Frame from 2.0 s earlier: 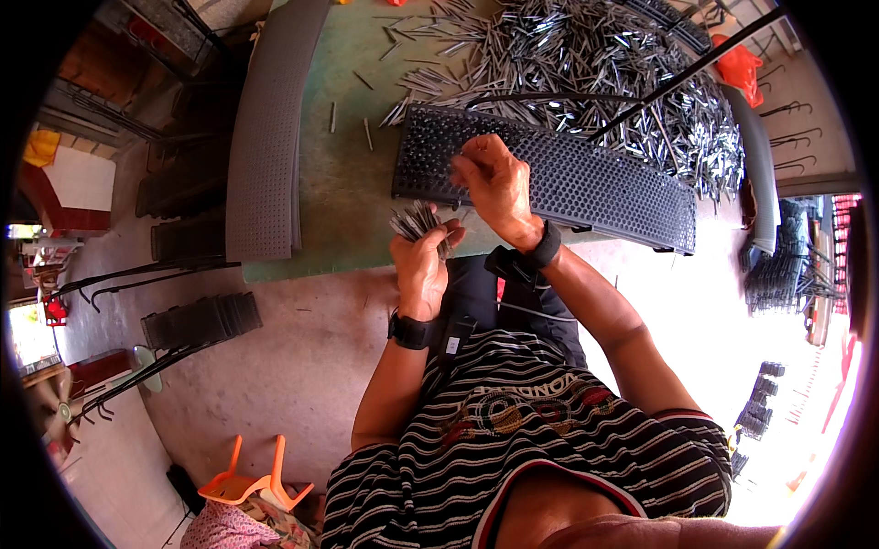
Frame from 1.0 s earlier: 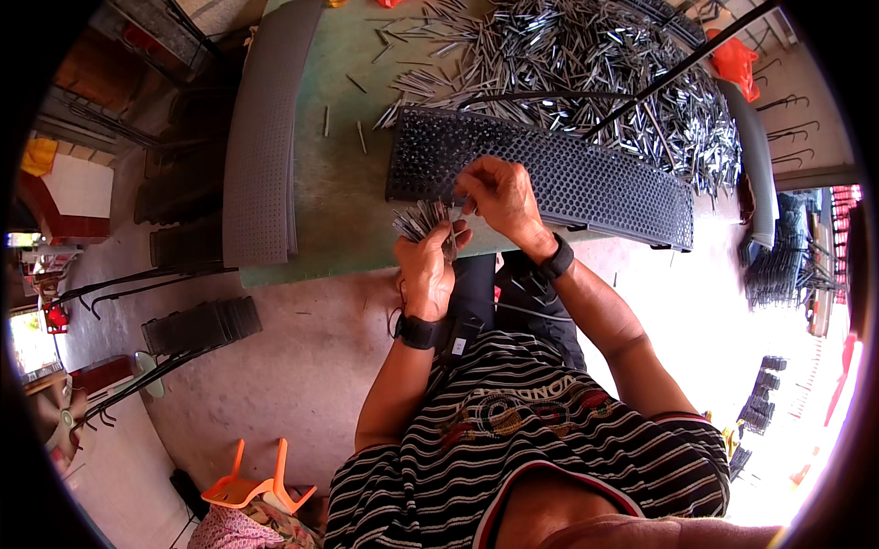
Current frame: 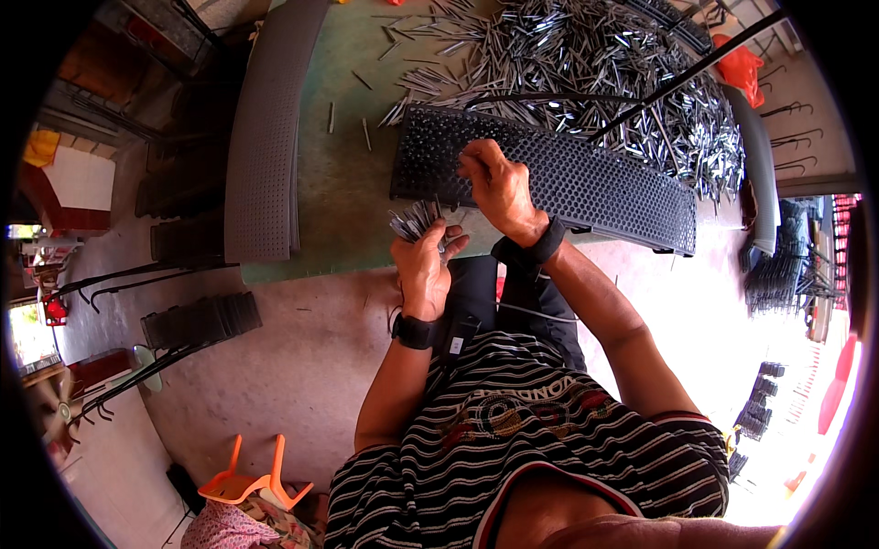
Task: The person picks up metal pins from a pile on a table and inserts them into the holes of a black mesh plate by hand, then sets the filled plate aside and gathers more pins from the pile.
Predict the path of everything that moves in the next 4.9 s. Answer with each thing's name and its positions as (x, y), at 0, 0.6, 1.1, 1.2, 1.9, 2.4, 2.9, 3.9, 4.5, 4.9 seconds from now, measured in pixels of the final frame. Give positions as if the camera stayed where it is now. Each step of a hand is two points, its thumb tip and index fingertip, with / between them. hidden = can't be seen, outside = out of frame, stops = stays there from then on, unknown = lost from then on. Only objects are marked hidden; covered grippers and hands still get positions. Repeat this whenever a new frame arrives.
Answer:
bundle of metal pins: (418, 222) (419, 221) (425, 219) (431, 220) (417, 222) (417, 222) (422, 223) (424, 221) (442, 215) (442, 208)
left hand: (442, 220)/(436, 213) (443, 218)/(436, 210) (449, 218)/(443, 205) (451, 218)/(444, 206) (441, 221)/(435, 211) (442, 222)/(437, 210) (443, 222)/(437, 210) (446, 221)/(438, 212) (468, 214)/(462, 203) (469, 208)/(463, 197)
right hand: (470, 161)/(468, 153) (465, 169)/(462, 164) (458, 185)/(462, 183) (464, 178)/(466, 177) (462, 181)/(458, 176) (461, 181)/(459, 175) (467, 167)/(470, 159) (453, 184)/(449, 171) (481, 188)/(481, 188) (501, 138)/(507, 132)

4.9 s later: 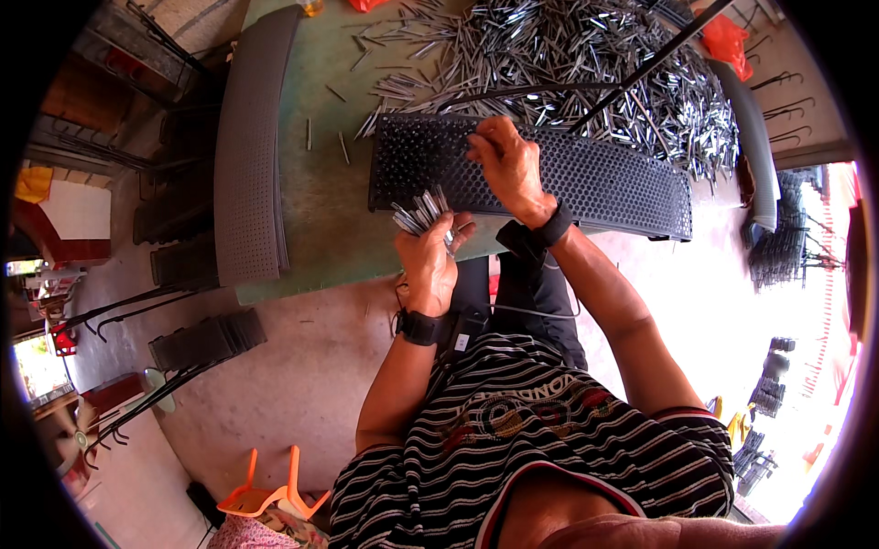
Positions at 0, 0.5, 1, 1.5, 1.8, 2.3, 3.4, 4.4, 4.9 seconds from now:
right hand: (476, 139)/(481, 132) (463, 149)/(466, 144) (469, 173)/(470, 173) (478, 139)/(480, 134) (463, 170)/(465, 164) (474, 147)/(476, 137) (467, 154)/(469, 146) (457, 194)/(458, 194) (462, 157)/(464, 150)

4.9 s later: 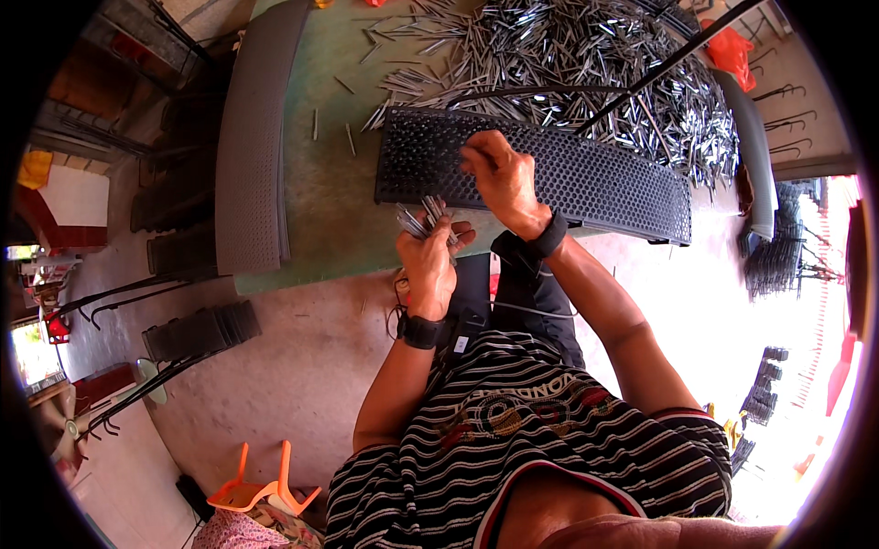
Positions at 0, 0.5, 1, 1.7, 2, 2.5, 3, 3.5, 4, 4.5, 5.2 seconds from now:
bundle of metal pins: (423, 220) (420, 221) (422, 224) (418, 226) (419, 229) (440, 212) (436, 213) stops
left hand: (447, 216)/(446, 208) (444, 216)/(443, 207) (445, 218)/(445, 210) (445, 220)/(438, 213) (450, 218)/(443, 212) (465, 211)/(464, 199) stops
right hand: (469, 153)/(472, 146) (457, 173)/(460, 167) (470, 160)/(473, 152) (454, 170)/(455, 167) (457, 179)/(463, 174) (508, 132)/(516, 130) (489, 137)/(496, 135) (502, 137)/(503, 128) (480, 147)/(484, 141) (492, 151)/(494, 145) (470, 164)/(474, 159)

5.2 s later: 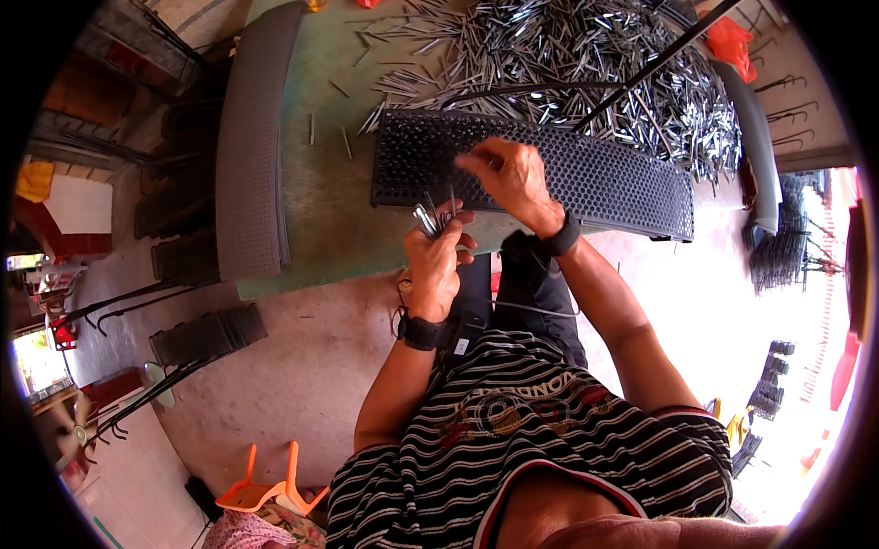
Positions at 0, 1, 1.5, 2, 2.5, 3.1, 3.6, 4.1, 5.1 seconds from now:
left hand: (460, 217)/(458, 203) (446, 220)/(443, 210) (455, 219)/(449, 207) (447, 222)/(447, 212) (445, 227)/(446, 221) (441, 231)/(442, 225) (443, 228)/(441, 219) (437, 224)/(437, 212) (446, 223)/(445, 216)
right hand: (466, 165)/(470, 160) (468, 171)/(474, 165) (471, 188)/(471, 191) (482, 147)/(483, 142) (465, 168)/(466, 163) (464, 165)/(465, 159) (452, 194)/(459, 183) (479, 156)/(481, 148) (473, 174)/(471, 167)

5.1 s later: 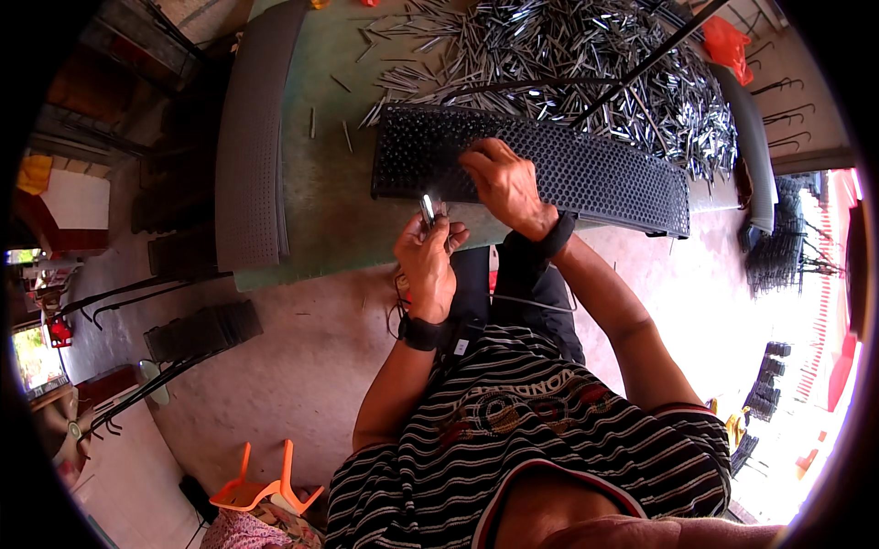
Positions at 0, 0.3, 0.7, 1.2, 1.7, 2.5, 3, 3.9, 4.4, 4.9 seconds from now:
left hand: (446, 215)/(444, 208) (450, 212)/(449, 200) (435, 214)/(440, 206) (450, 215)/(450, 207) (435, 216)/(436, 208) (440, 217)/(441, 214) (435, 218)/(436, 216) (428, 218)/(434, 209) (458, 211)/(461, 203) (450, 213)/(454, 206)
right hand: (472, 167)/(470, 160) (470, 188)/(472, 183) (470, 160)/(470, 155) (458, 188)/(459, 182) (463, 166)/(461, 157) (459, 176)/(456, 169) (462, 175)/(458, 170) (441, 181)/(441, 176) (505, 140)/(505, 134) (501, 128)/(501, 122)

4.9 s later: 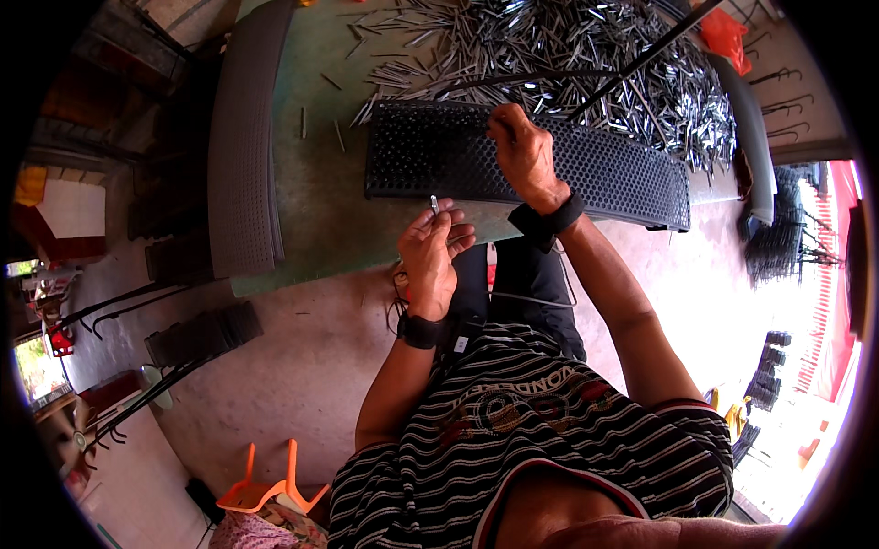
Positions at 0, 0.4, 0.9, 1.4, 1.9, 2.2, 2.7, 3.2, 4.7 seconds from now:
black perforated mesh plate: (532, 156) (532, 156) (532, 156) (532, 156) (532, 156) (538, 167) (513, 173) (507, 180) (507, 180)
left hand: (447, 211)/(450, 204) (447, 212)/(451, 204) (471, 222)/(470, 206) (439, 218)/(439, 204) (351, 184)/(338, 162) (361, 178)/(360, 169) (317, 191)/(313, 180) unknown
right hand: (498, 123)/(498, 117) (490, 137)/(490, 130) (475, 160)/(477, 154) (449, 180)/(447, 174) (659, 159)/(676, 146) (665, 195)/(677, 194) (650, 203)/(665, 200) (726, 180)/(744, 164) (499, 110)/(464, 86)

